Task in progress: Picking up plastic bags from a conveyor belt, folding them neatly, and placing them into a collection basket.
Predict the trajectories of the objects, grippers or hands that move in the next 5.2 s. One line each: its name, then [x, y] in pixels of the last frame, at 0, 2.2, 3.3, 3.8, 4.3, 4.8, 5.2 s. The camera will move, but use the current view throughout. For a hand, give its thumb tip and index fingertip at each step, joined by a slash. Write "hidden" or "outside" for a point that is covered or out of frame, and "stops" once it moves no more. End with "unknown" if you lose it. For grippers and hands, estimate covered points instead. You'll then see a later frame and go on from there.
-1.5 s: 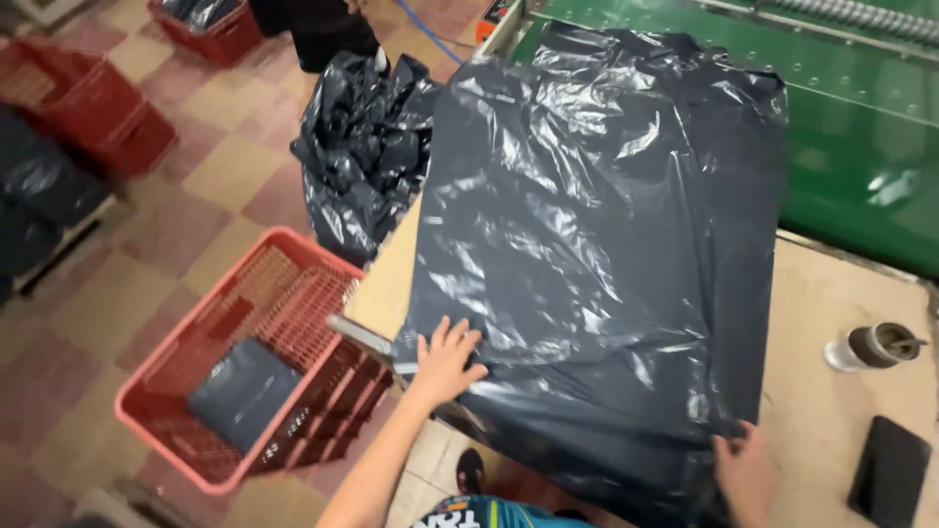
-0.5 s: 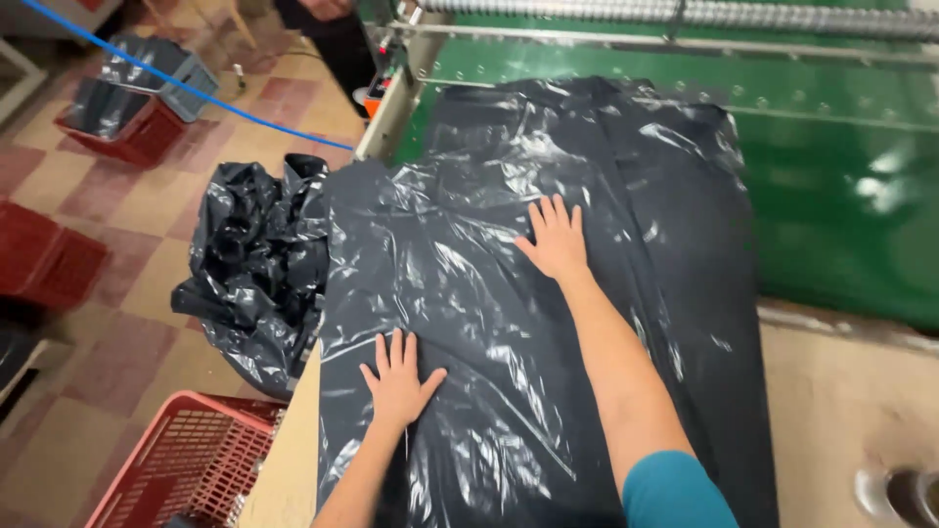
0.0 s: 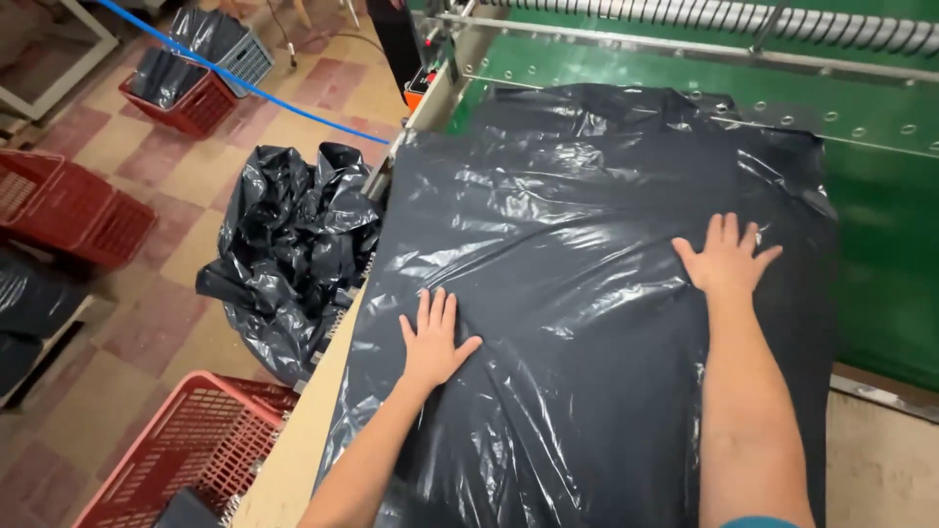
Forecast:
black plastic bag stack: [587, 315] [564, 286] [605, 283] [609, 268] [607, 289] [569, 367] [554, 499]
left hand: [480, 338]/[451, 296] [567, 243]/[544, 224] [545, 139]/[557, 125] [548, 124]/[548, 113] [543, 394]/[537, 342] outside/[466, 468] outside
right hand: [677, 235]/[716, 215] [758, 218]/[771, 232] [761, 185]/[773, 176] [737, 189]/[802, 149] [565, 383]/[582, 328] outside/[629, 485] outside

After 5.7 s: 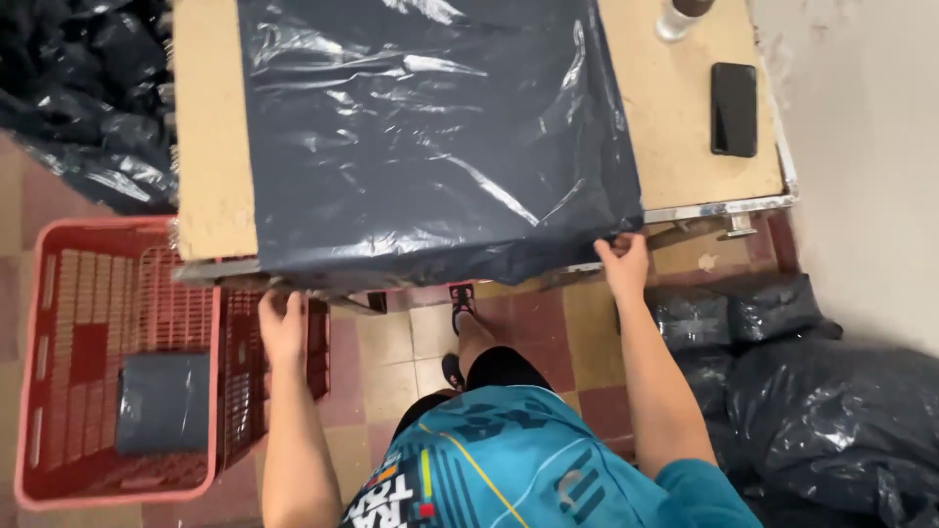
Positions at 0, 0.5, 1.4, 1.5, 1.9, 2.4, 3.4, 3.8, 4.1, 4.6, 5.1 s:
black plastic bag stack: [437, 125] [437, 91] [432, 143] [439, 160] [422, 82] [393, 59] [404, 67] [408, 74] [400, 85] [401, 61] [410, 99]
left hand: [299, 288]/[276, 284] [291, 273]/[294, 279] [256, 320]/[246, 313] [219, 365]/[174, 330] [94, 70]/[135, 99] [242, 193]/[235, 220] [373, 168]/[340, 134] [361, 42]/[338, 8] [390, 10]/outside outside outside/[244, 2]
right hand: [598, 242]/[623, 233] [613, 231]/[636, 230] [685, 271]/[681, 260] [743, 272]/[740, 260] outside [594, 155]/[609, 167] [470, 148]/[474, 107] [489, 17]/outside outside outside [571, 34]/[560, 24]

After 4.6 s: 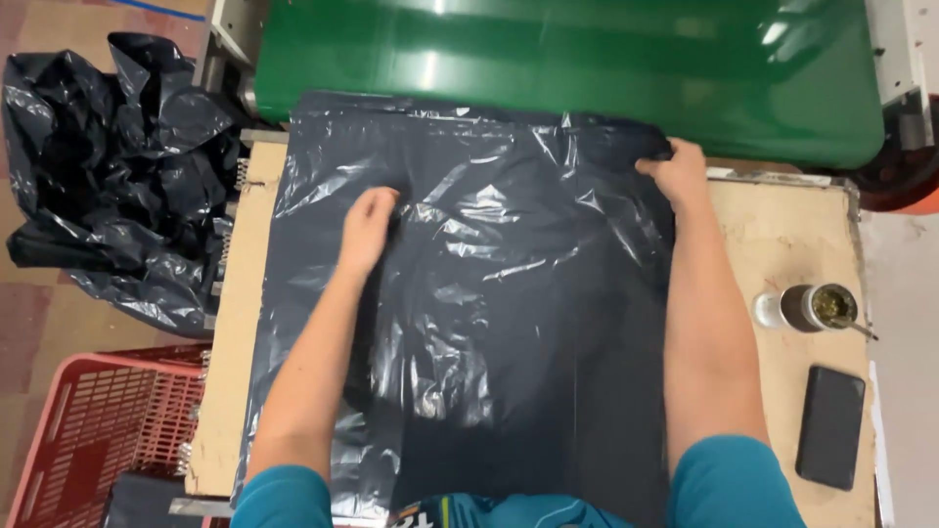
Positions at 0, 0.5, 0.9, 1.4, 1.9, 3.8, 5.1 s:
black plastic bag stack: [462, 308] [468, 363] [472, 364] [479, 361] [460, 338] [526, 331] [340, 398]
left hand: [387, 193]/[398, 194] [254, 189]/[308, 210] [372, 244]/[360, 212] [303, 228]/[296, 210] [205, 357]/[210, 347] [419, 378]/[427, 373] outside
right hand: [634, 161]/[647, 151] [658, 325]/[648, 314] [566, 281]/[563, 253] [612, 250]/[615, 239] [665, 370]/[662, 376] [553, 433]/[526, 431] [376, 451]/[372, 420]

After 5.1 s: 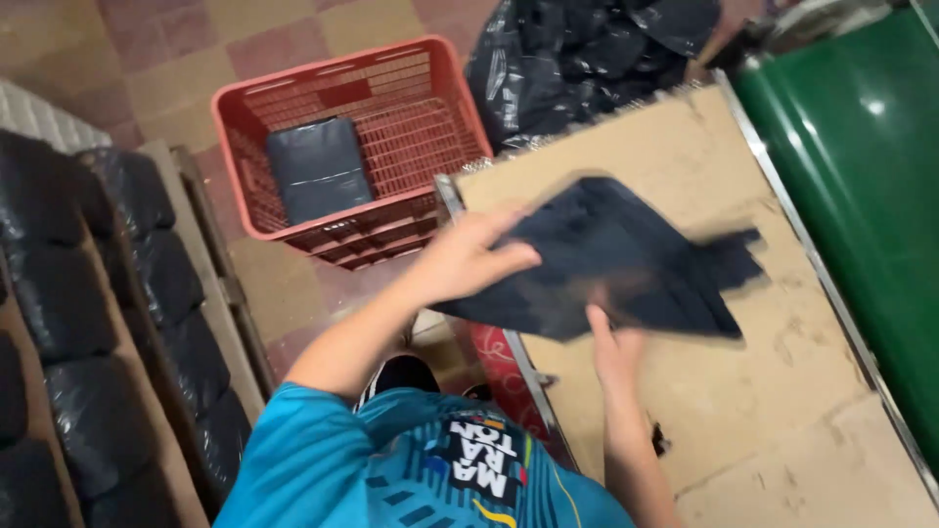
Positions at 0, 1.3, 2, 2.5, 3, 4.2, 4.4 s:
black plastic bag stack: [602, 264] [431, 132] stops
left hand: [536, 254]/[538, 209] [404, 122]/[405, 113] [619, 392]/[636, 354] [622, 398]/[641, 356] [613, 402]/[635, 365] [676, 306]/[675, 307] [685, 288]/[681, 284]
right hand: [597, 314]/[611, 297] [548, 347]/[562, 340] outside outside [731, 520]/[732, 526] [689, 467]/[715, 467] [691, 466]/[719, 467]

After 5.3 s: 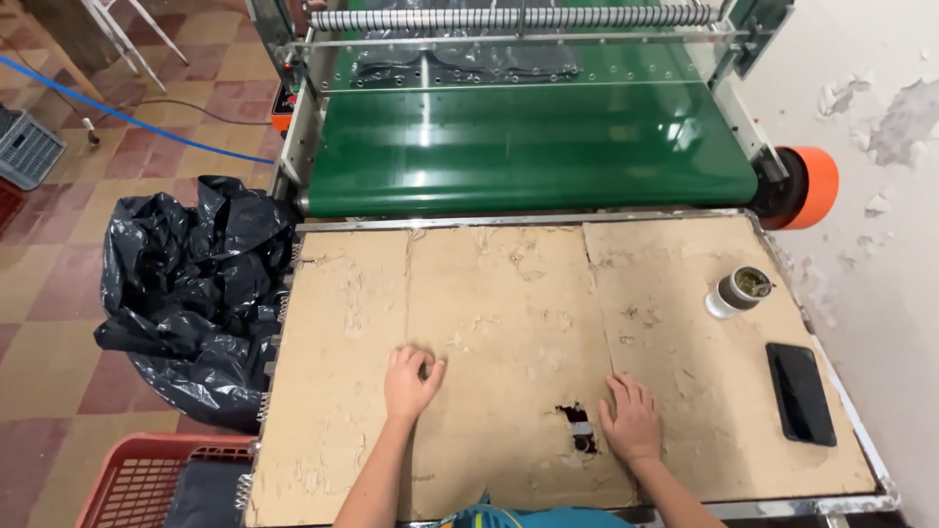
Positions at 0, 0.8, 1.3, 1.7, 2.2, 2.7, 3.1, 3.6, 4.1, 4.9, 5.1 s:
black plastic bag stack: [467, 47] [467, 47] [467, 47] [463, 170] [474, 254] [471, 445] [474, 323] [470, 330] [479, 343] [476, 373] [467, 384]
left hand: [442, 362]/[432, 369] [451, 260]/[447, 271] [408, 204]/[425, 210] [400, 217]/[407, 222] [357, 417]/[352, 394] outside [362, 318]/[323, 301] [309, 459]/[298, 466] [314, 496]/[302, 501] [463, 350]/[441, 316] [451, 317]/[426, 294]
right hand: [603, 401]/[609, 378] [604, 402]/[611, 378] [602, 398]/[609, 378] [604, 399]/[609, 378] [678, 343]/[688, 356] outside [674, 316]/[656, 312] [649, 416]/[654, 407] [688, 458]/[710, 478] [534, 325]/[524, 305] [587, 242]/[605, 225]

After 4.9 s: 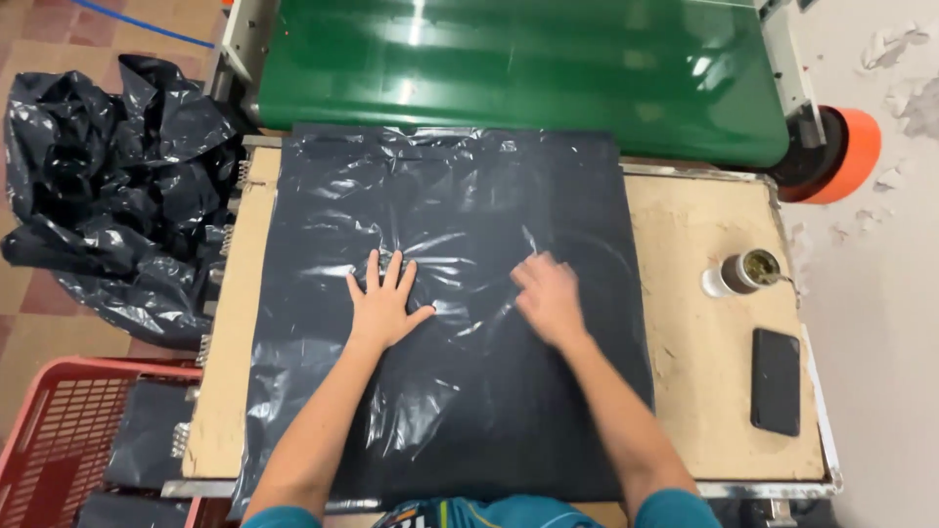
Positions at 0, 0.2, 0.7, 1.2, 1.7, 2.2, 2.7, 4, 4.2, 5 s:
black plastic bag stack: [448, 315] [436, 307] [440, 292] [445, 351] [460, 361] [447, 310] [445, 341] [447, 340] [442, 346] [536, 354]
left hand: [434, 308]/[413, 265] [424, 269]/[398, 238] [392, 212]/[390, 210] [265, 213]/[284, 231] [323, 248]/[330, 222] [268, 234]/[261, 237] [293, 418]/[296, 402] [344, 314]/[304, 277] [344, 403]/[322, 350] [451, 326]/[454, 342]
right hand: [517, 291]/[508, 265] [587, 194]/[611, 176] [601, 180]/[607, 166] [616, 292]/[612, 285] [600, 247]/[585, 234] [639, 248]/[649, 249] [600, 381]/[595, 388] [534, 293]/[562, 264] [532, 326]/[552, 305] [541, 403]/[502, 402]

